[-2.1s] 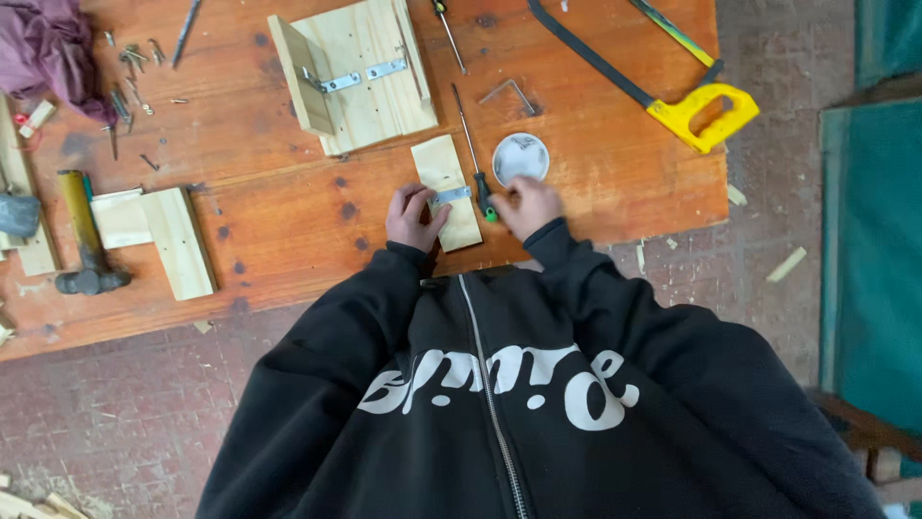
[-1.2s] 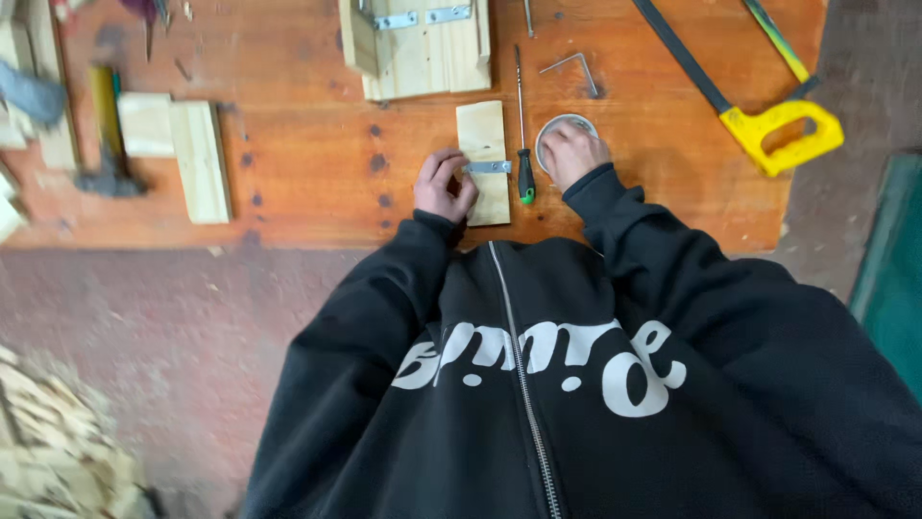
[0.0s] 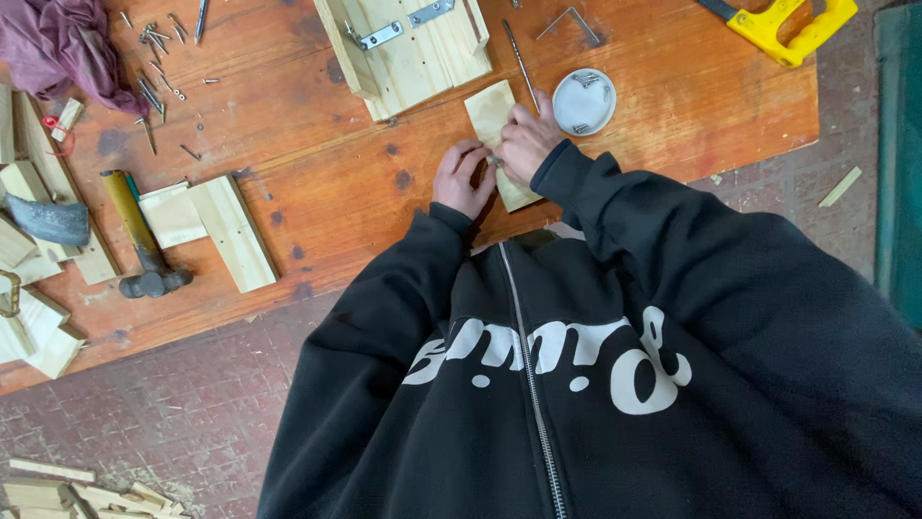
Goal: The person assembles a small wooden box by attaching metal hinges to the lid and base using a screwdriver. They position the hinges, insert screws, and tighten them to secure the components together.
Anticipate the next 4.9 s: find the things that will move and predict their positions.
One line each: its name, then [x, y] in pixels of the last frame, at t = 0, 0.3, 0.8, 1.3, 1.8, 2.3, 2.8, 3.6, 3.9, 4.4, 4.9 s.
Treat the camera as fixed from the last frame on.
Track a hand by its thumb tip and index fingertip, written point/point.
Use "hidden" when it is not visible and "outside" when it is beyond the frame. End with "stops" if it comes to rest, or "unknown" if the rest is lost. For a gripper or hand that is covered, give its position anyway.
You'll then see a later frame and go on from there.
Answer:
screwdriver with black and green handle: [527, 81] [527, 81] [527, 81] [527, 81] [527, 81] [527, 81] [527, 81] [666, 75] [577, 133] [545, 138] [544, 156]
right hand: [504, 155]/[501, 155] [504, 150]/[503, 155] [505, 146]/[503, 156] [488, 158]/[490, 154] [482, 150]/[495, 154] [490, 155]/[498, 149] [517, 133]/[526, 111] [693, 95]/[690, 68] [589, 128]/[587, 111] [560, 143]/[548, 116] [541, 163]/[548, 142]

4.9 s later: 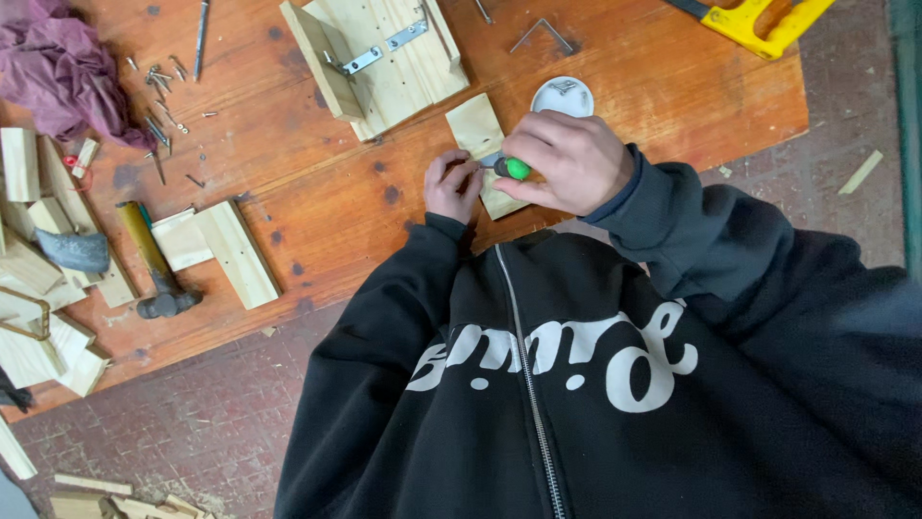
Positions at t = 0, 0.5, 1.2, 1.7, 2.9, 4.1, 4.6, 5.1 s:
screwdriver with black and green handle: [503, 167] [499, 165] [501, 144] [495, 162] [493, 144] [495, 151] [493, 159] [497, 148]
right hand: [501, 174]/[504, 154] [500, 179]/[504, 150] [517, 156]/[500, 150] [497, 168]/[515, 154] [494, 168]/[494, 160] [491, 179]/[489, 170] [505, 165]/[506, 154] [505, 168]/[509, 151]

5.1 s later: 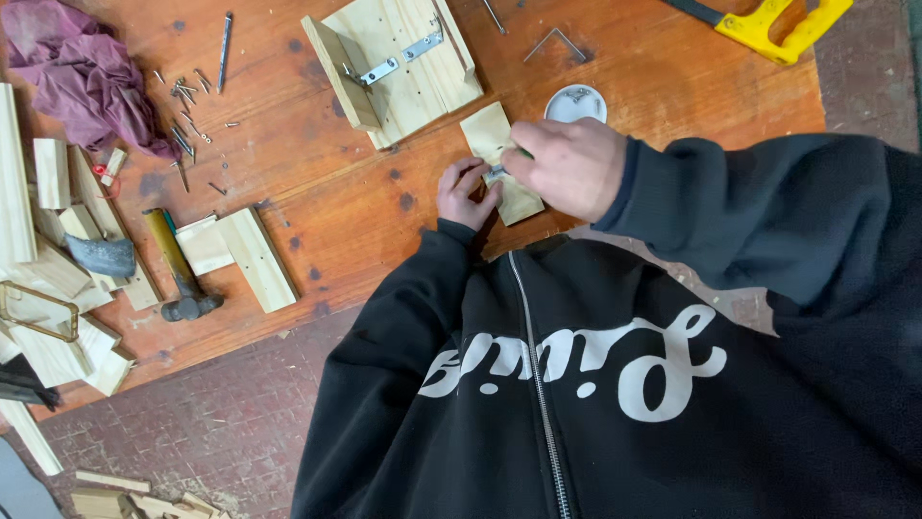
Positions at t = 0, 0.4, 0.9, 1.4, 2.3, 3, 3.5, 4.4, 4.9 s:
screwdriver with black and green handle: [511, 156] [512, 145] [501, 158] [502, 169] [518, 236] [528, 148] [518, 166] [516, 165] [505, 161]
right hand: [519, 175]/[523, 159] [511, 175]/[513, 160] [516, 170]/[510, 144] [533, 171]/[533, 170] [512, 254]/[514, 260] [513, 162]/[521, 137] [517, 173]/[512, 161] [516, 172]/[510, 161] [514, 168]/[505, 150]

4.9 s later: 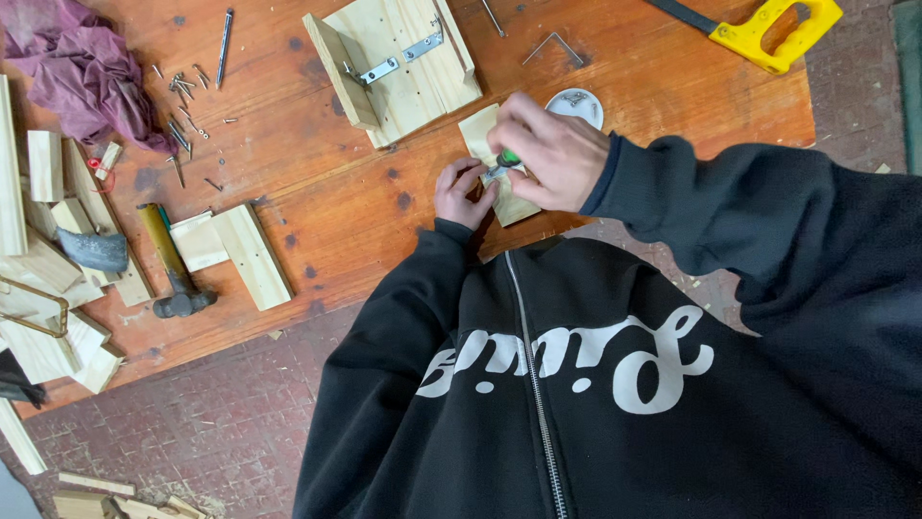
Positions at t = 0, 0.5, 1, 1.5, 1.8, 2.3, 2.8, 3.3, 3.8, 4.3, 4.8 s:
small wooden board with metal bracket: [493, 164] [493, 164] [493, 164] [493, 164] [493, 164] [493, 164] [493, 164] [481, 167] [455, 168] [473, 149] [464, 158]
screwdriver with black and green handle: hidden hidden hidden hidden hidden hidden [646, 131] [573, 136] [473, 135] stops
small metal screw: hidden hidden hidden hidden hidden hidden hidden [474, 174] [453, 175] [459, 159] hidden
left hand: [496, 181]/[486, 167] [495, 180]/[485, 168] [496, 182]/[486, 169] [497, 183]/[486, 170] [495, 180]/[486, 169] [494, 181]/[487, 171] [485, 170]/[484, 167] [466, 177]/[465, 177] [443, 178]/[442, 176] [461, 175]/[428, 142] [464, 172]/[453, 149]
right hand: [513, 168]/[504, 149] [500, 158]/[514, 141] [493, 165]/[509, 153] [501, 191]/[513, 194] [503, 161]/[506, 160] [521, 163]/[528, 143] [578, 176]/[577, 166] [528, 189]/[541, 170] [485, 201]/[491, 143] [481, 172]/[491, 140] [487, 162]/[471, 133]

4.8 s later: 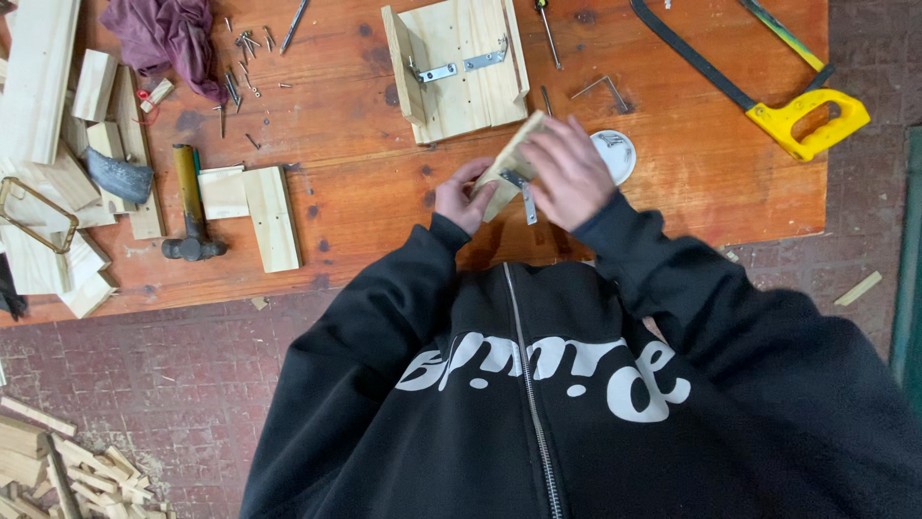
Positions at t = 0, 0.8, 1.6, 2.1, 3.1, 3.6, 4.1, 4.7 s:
small wooden board with metal bracket: [507, 167] [544, 151] [554, 158] [568, 107] [473, 108] [466, 111] stops
partly assembled wooden box: [458, 65] [464, 64] [451, 111] [457, 145] [470, 170] stops
left hand: [499, 182]/[494, 158] [430, 22]/[450, 18] [407, 61]/[394, 48] [401, 162]/[410, 139] [446, 219]/[443, 211] [483, 229]/[475, 209] [483, 201]/[476, 176] [479, 197]/[471, 167]
right hand: [527, 176]/[520, 145] [545, 169]/[566, 160] [554, 170]/[572, 160] [568, 117]/[590, 94] [491, 114]/[486, 104] [480, 116]/[480, 104] [479, 116]/[479, 105] [477, 116]/[473, 108]

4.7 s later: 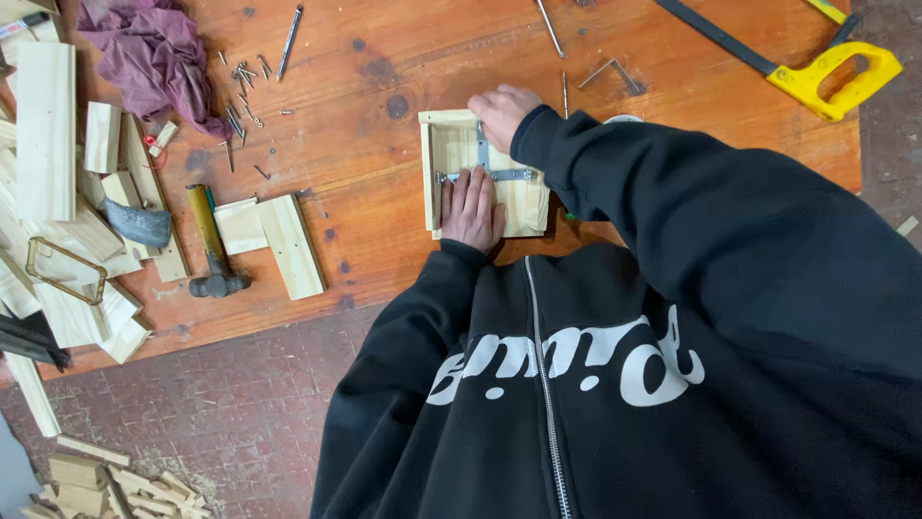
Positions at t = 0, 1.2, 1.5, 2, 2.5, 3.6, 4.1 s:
small wooden board with metal bracket: [470, 120] [486, 106] stops
partly assembled wooden box: [486, 174] [503, 163] stops
small metal screw: hidden hidden hidden [527, 144] [501, 156] hidden hidden
left hand: [499, 203]/[488, 174] [526, 182]/[511, 155] [530, 180]/[512, 153] [528, 182]/[507, 155] [525, 197]/[501, 164] stops
right hand: [488, 119]/[482, 112] [610, 174]/[607, 173] [605, 168]/[615, 172] [524, 151]/[523, 143] [505, 149]/[499, 151] [497, 158]/[499, 157] [498, 155]/[503, 153]

